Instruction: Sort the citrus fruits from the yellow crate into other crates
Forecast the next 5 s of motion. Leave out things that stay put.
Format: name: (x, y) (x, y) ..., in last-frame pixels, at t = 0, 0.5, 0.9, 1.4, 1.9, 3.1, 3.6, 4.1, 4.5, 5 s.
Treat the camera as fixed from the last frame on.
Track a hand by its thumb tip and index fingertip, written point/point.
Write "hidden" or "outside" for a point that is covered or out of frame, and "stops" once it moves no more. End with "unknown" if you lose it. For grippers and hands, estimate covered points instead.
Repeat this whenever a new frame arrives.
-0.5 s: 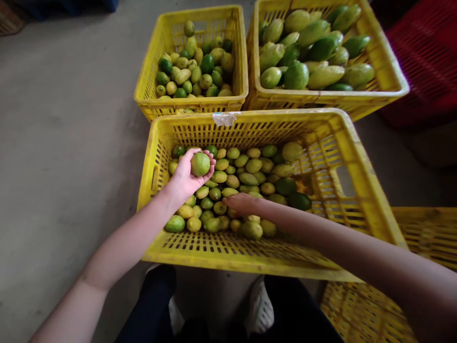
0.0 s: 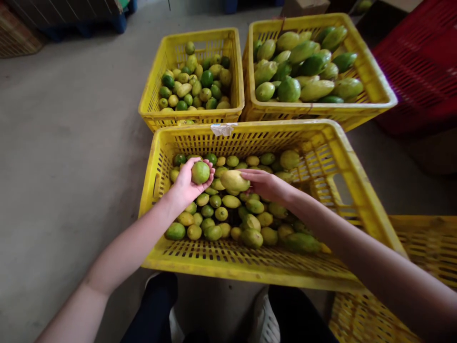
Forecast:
round green citrus fruit: (201, 172) (203, 175) (211, 173) (203, 170) (208, 179) (219, 169) (218, 172) (213, 171) (219, 168) (221, 168)
oblong yellow-green citrus fruit: (235, 180) (231, 178) (244, 182) (257, 181) (254, 188) (247, 172) (247, 173) (242, 175) stops
left hand: (201, 159)/(205, 160) (207, 163)/(211, 164) (208, 164)/(219, 164) (202, 156)/(214, 162) (212, 166)/(216, 169) (232, 180)/(222, 160) (231, 179)/(221, 162) (205, 153)/(226, 173) (215, 158)/(224, 167) (227, 171)/(214, 164)
right hand: (239, 175)/(230, 178) (236, 181)/(229, 167) (238, 172)/(235, 175) (253, 173)/(246, 165) (245, 171)/(244, 174) (239, 187)/(244, 161) (240, 186)/(244, 162) (239, 167)/(235, 174) (235, 183)/(247, 171) (242, 172)/(251, 170)

